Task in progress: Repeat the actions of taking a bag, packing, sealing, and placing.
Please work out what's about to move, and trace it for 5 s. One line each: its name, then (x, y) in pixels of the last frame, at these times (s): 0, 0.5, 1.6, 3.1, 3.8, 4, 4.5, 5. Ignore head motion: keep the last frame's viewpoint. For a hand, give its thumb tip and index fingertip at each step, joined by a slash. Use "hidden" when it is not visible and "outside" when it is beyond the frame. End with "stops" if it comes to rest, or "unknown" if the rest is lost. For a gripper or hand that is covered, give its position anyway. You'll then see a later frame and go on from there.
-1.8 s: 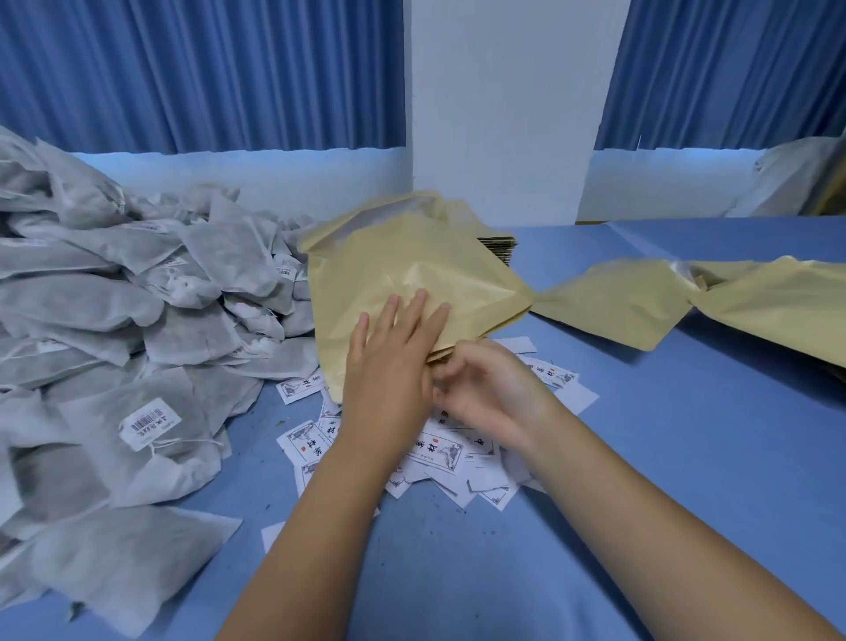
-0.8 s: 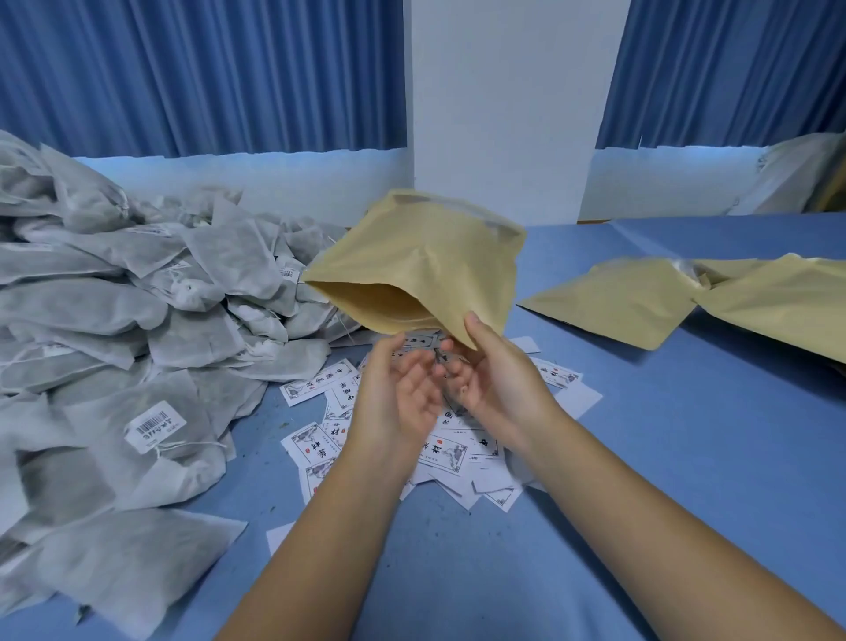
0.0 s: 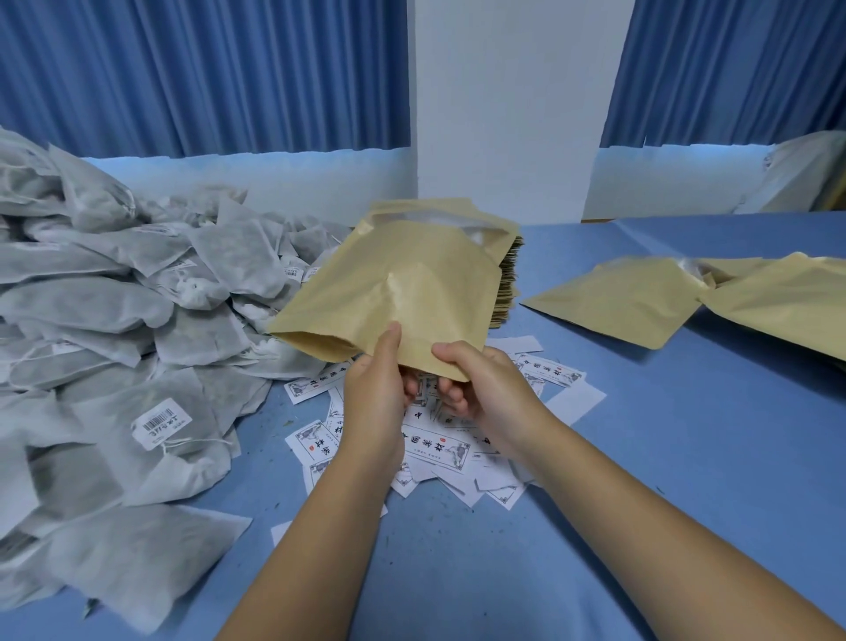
kraft paper pouch with window: (403, 291) (408, 292) (436, 303) (452, 288) (422, 290) (426, 289) (439, 288) (391, 297)
left hand: (398, 323)/(411, 352) (407, 326)/(426, 349) (416, 336)/(419, 356) (424, 339)/(433, 368) (418, 335)/(427, 366) (439, 335)/(447, 374) (416, 335)/(421, 357) (438, 335)/(437, 377)
right hand: (430, 347)/(434, 366) (442, 349)/(447, 361) (432, 353)/(445, 375) (445, 345)/(447, 375) (447, 342)/(463, 377) (449, 340)/(462, 380) (462, 337)/(467, 373) (446, 332)/(458, 384)

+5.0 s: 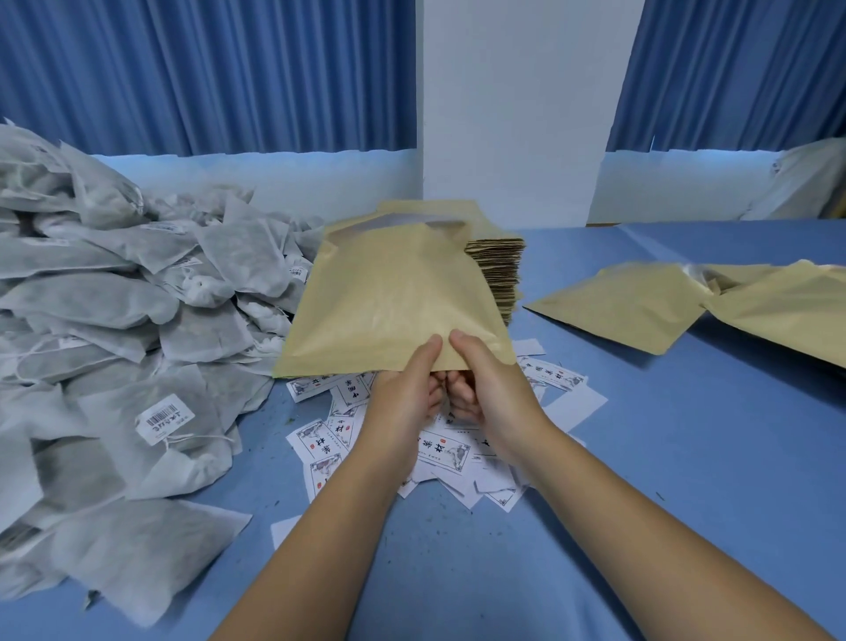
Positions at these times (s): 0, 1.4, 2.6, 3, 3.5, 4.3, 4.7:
kraft paper pouch with window: (394, 297) (764, 236) hidden hidden hidden hidden hidden
kraft paper pouch with window: (443, 211) (443, 211) (423, 227) (428, 227) (427, 304) (536, 441) (546, 443)
left hand: (440, 337)/(438, 378) (415, 357)/(437, 365) (363, 342)/(384, 336) (362, 342)/(383, 338) (388, 327)/(365, 339) (429, 356)/(430, 362) (427, 355)/(438, 367)
right hand: (448, 333)/(459, 385) (524, 294)/(566, 273) (446, 257)/(443, 249) (435, 260)/(431, 256) (418, 378)/(407, 366) (412, 340)/(419, 351) (414, 340)/(431, 368)

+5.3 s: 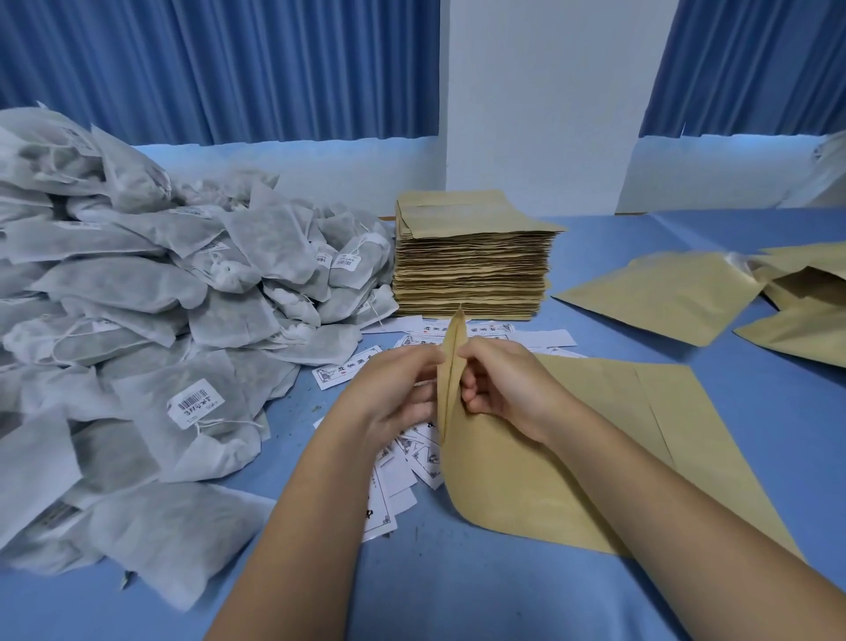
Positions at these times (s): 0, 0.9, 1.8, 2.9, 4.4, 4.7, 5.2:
kraft paper pouch with window: (601, 443) (594, 430) (576, 429) (574, 427) (578, 432) (578, 428) (590, 405)
white herbal sachet: (316, 344) (316, 344) (343, 334) (399, 303) (420, 326) (426, 313) (426, 332)
left hand: (449, 365)/(464, 367) (441, 364)/(455, 380) (343, 330)/(343, 323) (349, 306)/(363, 305) (401, 322)/(392, 293) (448, 340)/(439, 348) (438, 351)/(430, 329)
right hand: (452, 352)/(455, 368) (453, 349)/(470, 365) (438, 351)/(448, 368) (434, 350)/(448, 371) (451, 351)/(458, 373) (451, 350)/(453, 371) (457, 329)/(470, 358)

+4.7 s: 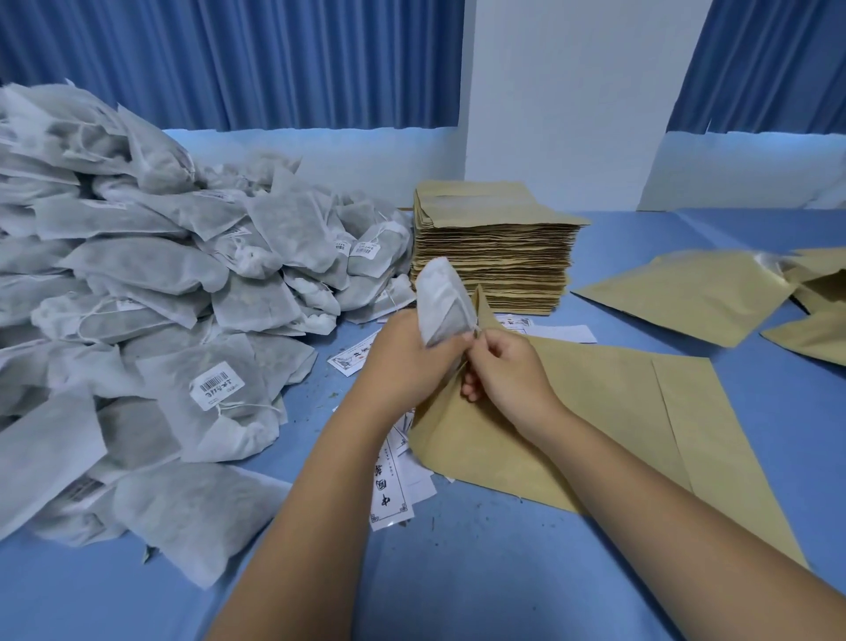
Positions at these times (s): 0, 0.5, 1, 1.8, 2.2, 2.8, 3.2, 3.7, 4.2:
kraft paper pouch with window: (601, 426) (616, 403) (601, 401) (588, 409) (587, 405) (586, 411) (591, 412) (582, 412) (590, 411)
white herbal sachet: (446, 304) (445, 323) (455, 330) hidden hidden hidden hidden hidden hidden
white herbal sachet: (254, 304) (254, 304) (254, 304) (254, 304) (252, 304) (347, 289) (421, 327) hidden hidden
left hand: (470, 332)/(460, 339) (459, 343)/(450, 320) (474, 332)/(455, 338) (412, 318)/(425, 324) (304, 308)/(313, 322) (352, 296)/(348, 307) (405, 322)/(407, 327) unknown
right hand: (470, 342)/(473, 364) (479, 321)/(491, 351) (476, 319)/(485, 353) (450, 317)/(466, 350) (448, 321)/(466, 354) (453, 320)/(465, 354) (462, 319)/(479, 348) (436, 318)/(464, 348) (443, 328)/(467, 355)

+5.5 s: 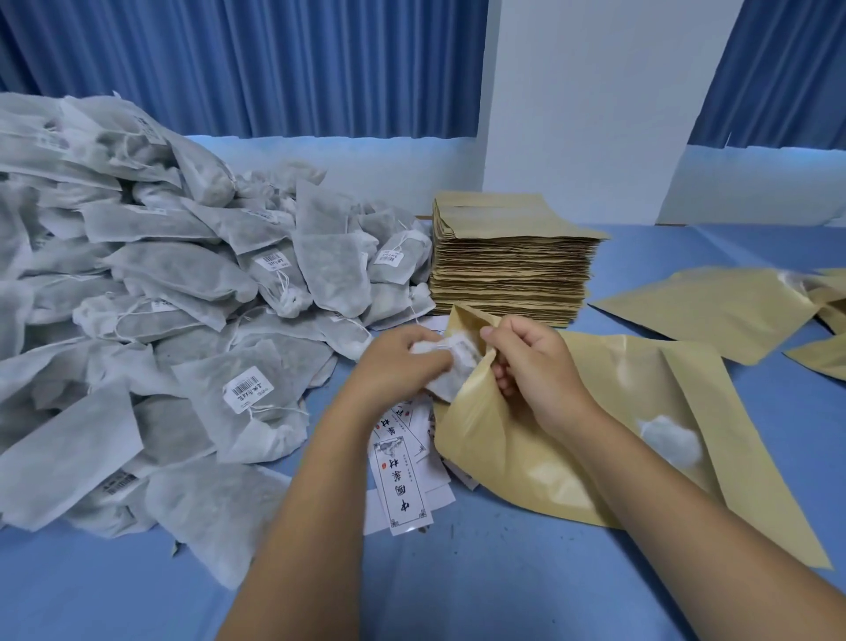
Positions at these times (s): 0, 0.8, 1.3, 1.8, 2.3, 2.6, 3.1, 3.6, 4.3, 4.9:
kraft paper pouch with window: (619, 426) (615, 426) (617, 425) (622, 427) (618, 429) (615, 428) (624, 429) (631, 433) (621, 429) (657, 426)
white herbal sachet: (342, 333) (341, 321) (401, 313) (457, 374) hidden hidden hidden hidden hidden hidden
white herbal sachet: (333, 274) (333, 274) (333, 274) (333, 274) (333, 274) (333, 274) (368, 288) (456, 352) hidden hidden
left hand: (450, 356)/(452, 344) (364, 323)/(358, 341) (372, 304)/(359, 330) (456, 354)/(461, 355) (494, 376)/(492, 379) (360, 319)/(367, 318) (361, 293)/(351, 315) (440, 337)/(420, 333) (515, 387)/(523, 385) (422, 382)/(413, 363)
right hand: (481, 327)/(504, 358) (478, 329)/(500, 359) (472, 336)/(494, 367) (489, 327)/(509, 356) (483, 320)/(508, 350) (476, 329)/(498, 358) (490, 326)/(507, 353) (502, 321)/(523, 349) (487, 322)/(523, 353) (523, 330)/(532, 349)

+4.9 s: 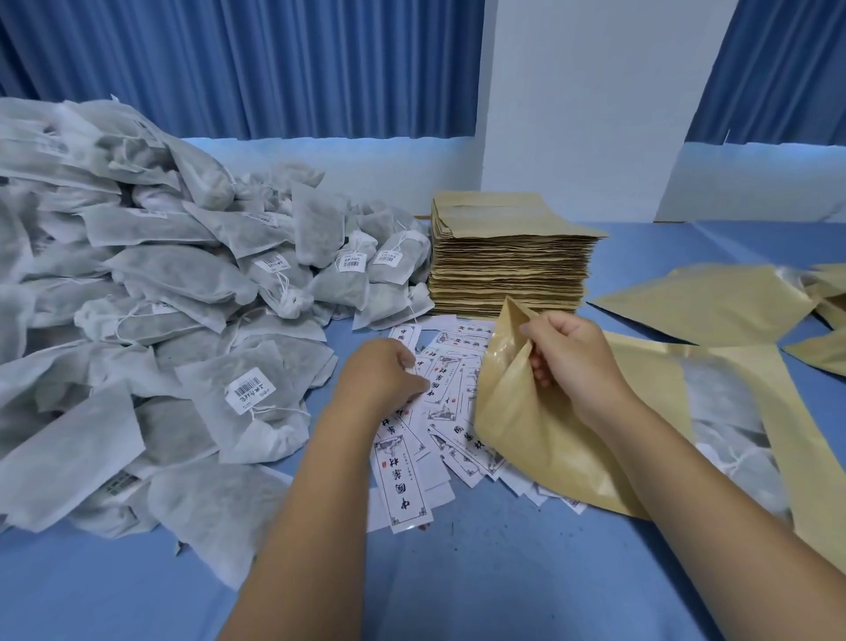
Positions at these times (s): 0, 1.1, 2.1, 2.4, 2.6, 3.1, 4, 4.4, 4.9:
kraft paper pouch with window: (654, 423) (658, 426) (638, 427) (630, 414) (627, 420) (640, 421) (637, 427) (622, 432) (601, 431)
white printed paper label: (420, 381) (433, 337) hidden hidden hidden hidden hidden hidden hidden
left hand: (421, 381)/(413, 363) (415, 333)/(401, 305) (476, 362)/(478, 373) (523, 382)/(525, 405) (508, 381)/(498, 399) (490, 362)/(489, 379) (498, 368)/(493, 394) (476, 360)/(479, 365) (453, 330)/(460, 350)
right hand: (521, 328)/(530, 348) (509, 338)/(519, 357) (482, 340)/(502, 371) (494, 330)/(525, 355) (489, 331)/(519, 357) (511, 309)/(532, 342) (490, 351)/(481, 339) (490, 354)/(472, 350) (481, 359)/(462, 351)

